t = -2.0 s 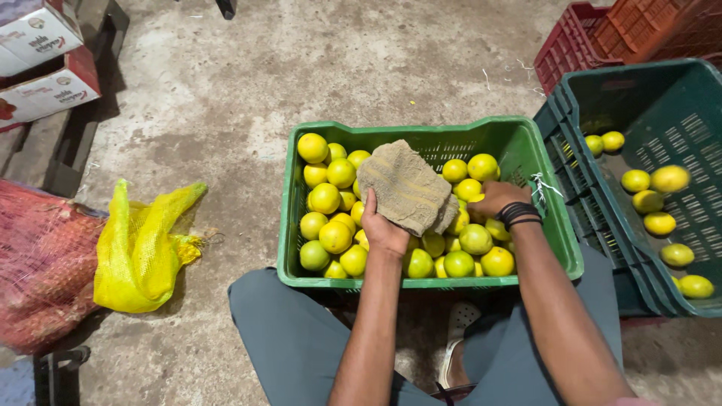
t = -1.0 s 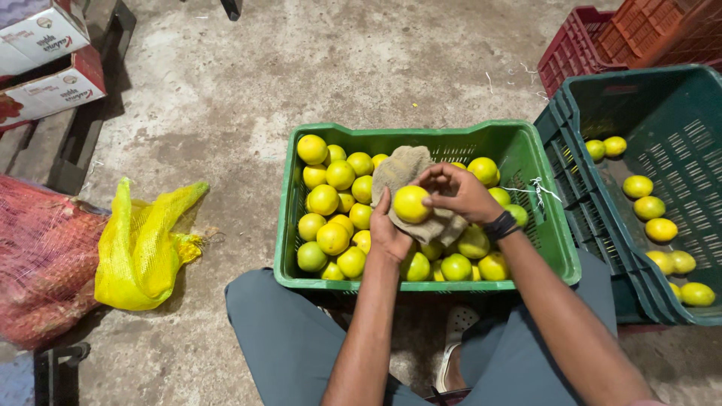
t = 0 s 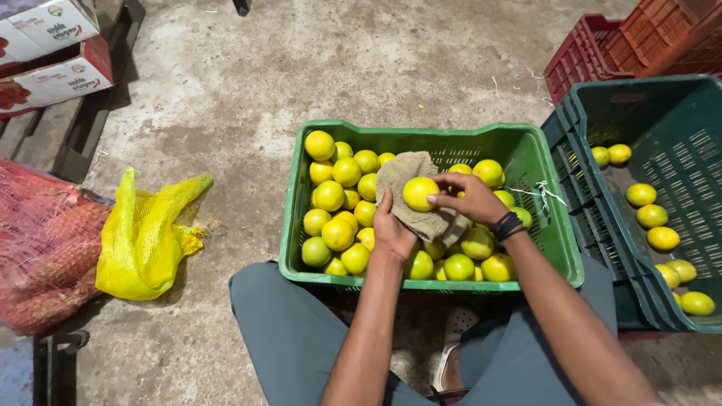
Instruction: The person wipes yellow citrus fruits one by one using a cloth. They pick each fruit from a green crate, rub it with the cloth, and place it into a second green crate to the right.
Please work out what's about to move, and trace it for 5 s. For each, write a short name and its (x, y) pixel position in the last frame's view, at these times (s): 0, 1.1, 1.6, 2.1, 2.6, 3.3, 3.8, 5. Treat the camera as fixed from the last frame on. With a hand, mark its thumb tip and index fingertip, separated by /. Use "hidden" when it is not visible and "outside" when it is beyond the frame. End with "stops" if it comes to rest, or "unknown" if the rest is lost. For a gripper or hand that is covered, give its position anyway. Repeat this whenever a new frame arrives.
yellow citrus fruit: (421, 194) (425, 197) (430, 175) (425, 186) (434, 186) (443, 178) (437, 179) (436, 186)
left hand: (387, 187)/(415, 175) (395, 187)/(417, 177) stops
right hand: (429, 200)/(426, 184) (431, 203)/(424, 181) (436, 192)/(442, 161) (429, 204)/(432, 169) (432, 210)/(435, 169) (436, 197)/(443, 158) (434, 197)/(444, 160) (438, 193)/(441, 171)

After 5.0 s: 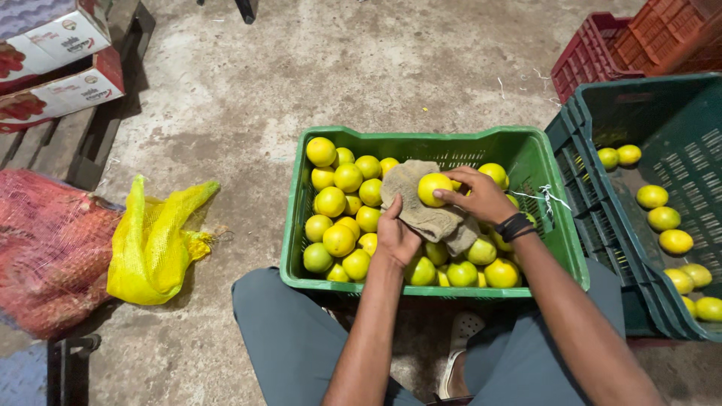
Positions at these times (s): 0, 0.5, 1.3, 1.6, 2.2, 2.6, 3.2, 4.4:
yellow citrus fruit: (435, 189) (451, 186) (424, 192) (429, 177) (450, 178) (456, 185) (432, 186) (439, 177)
right hand: (437, 197)/(441, 175) (440, 204)/(440, 162) (442, 206)/(436, 172) (446, 198)/(438, 162) (446, 188)/(449, 161) (448, 192)/(451, 164) (434, 198)/(437, 170) (436, 195)/(444, 156)

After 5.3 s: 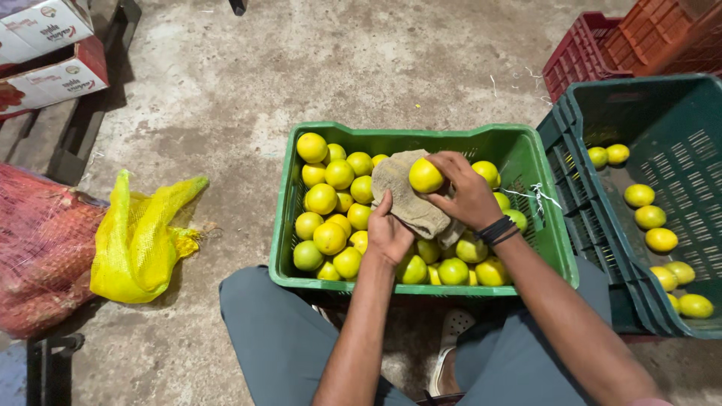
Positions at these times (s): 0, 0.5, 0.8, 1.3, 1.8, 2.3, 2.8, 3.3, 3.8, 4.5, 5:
beige cloth: (412, 195) (414, 195) (412, 197) (407, 187) (396, 190) (406, 193) (406, 187) stops
yellow citrus fruit: (426, 175) (431, 182) (425, 193) (634, 155) (667, 280) stops
yellow-green citrus fruit: hidden hidden hidden (458, 223) (460, 225) (453, 168) (414, 201) (414, 198) (414, 198) (423, 179) (422, 181)
left hand: (387, 189)/(412, 178) (388, 190)/(414, 179) (387, 191)/(410, 179) (372, 190)/(396, 176) (381, 192)/(384, 185) (377, 190)/(396, 178) (383, 188)/(405, 178) stops
right hand: (424, 197)/(429, 156) (429, 202)/(437, 167) (426, 213)/(425, 176) (576, 143)/(619, 128) (458, 245)/(472, 220) (454, 187)/(458, 152) (419, 215)/(411, 183) (422, 202)/(415, 180) (421, 208)/(413, 178) (437, 178)/(442, 151) (436, 176)/(440, 151)

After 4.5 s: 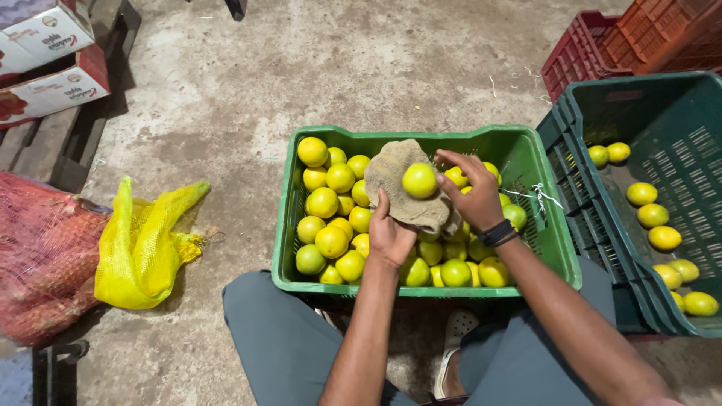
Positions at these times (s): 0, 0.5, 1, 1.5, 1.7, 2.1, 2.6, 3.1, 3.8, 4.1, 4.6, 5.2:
beige cloth: (407, 187) (407, 188) (407, 189) (414, 194) (413, 195) (411, 195) (412, 194) (411, 196) (417, 198) stops
yellow-green citrus fruit: (420, 180) (419, 182) (419, 185) (427, 182) (429, 193) (426, 192) (424, 191) (426, 194) (426, 192) (424, 199) (421, 200) (429, 189)
right hand: (434, 178)/(439, 152) (433, 177)/(437, 152) (422, 205)/(430, 167) (428, 201)/(433, 166) (430, 208)/(426, 169) (431, 204)/(428, 165) (432, 199)/(429, 167) (427, 208)/(424, 170) (427, 211)/(427, 172) (427, 214)/(420, 180) (430, 218)/(417, 182) (428, 210)/(427, 173)

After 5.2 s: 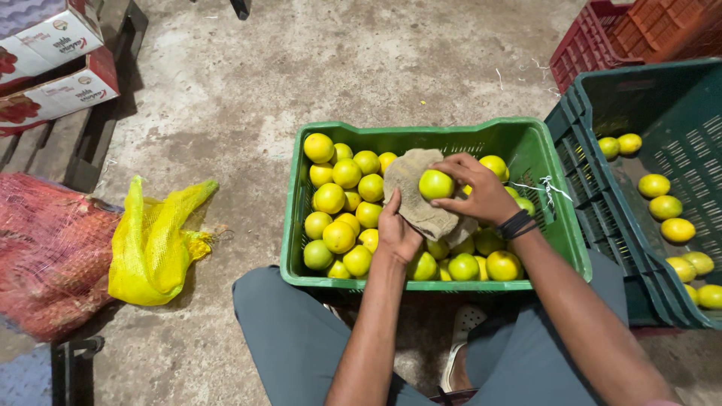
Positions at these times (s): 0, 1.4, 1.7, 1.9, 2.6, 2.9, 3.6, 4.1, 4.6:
yellow-green citrus fruit: (437, 185) (425, 197) (435, 192) (432, 195) (442, 176) (431, 195) (445, 180) stops
right hand: (435, 206)/(434, 169) (428, 215)/(421, 180) (437, 205)/(429, 170) (430, 212)/(424, 177) (446, 196)/(438, 162) (431, 216)/(425, 179) (437, 198)/(451, 163) (433, 198)/(453, 157) (436, 196)/(456, 162)

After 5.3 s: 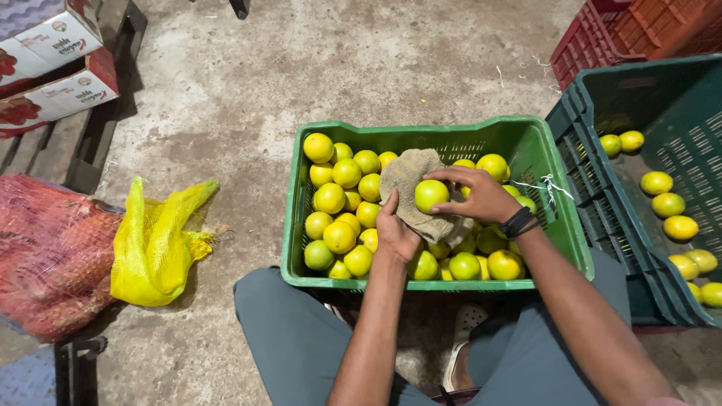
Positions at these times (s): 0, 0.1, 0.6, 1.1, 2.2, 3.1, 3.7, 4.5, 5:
yellow-green citrus fruit: (431, 196) (434, 186) (440, 179) (631, 151) (644, 162) stops
yellow citrus fruit: (492, 168) (492, 168) (492, 168) (492, 168) (450, 159) (419, 199) (417, 199) (433, 176) (432, 174)
right hand: (435, 212)/(429, 179) (431, 207)/(433, 169) (440, 200)/(437, 161) (555, 130)/(605, 113) (459, 172)/(455, 140) (429, 206)/(416, 181) (428, 198)/(424, 170) (430, 195)/(434, 154) (431, 195)/(436, 152)

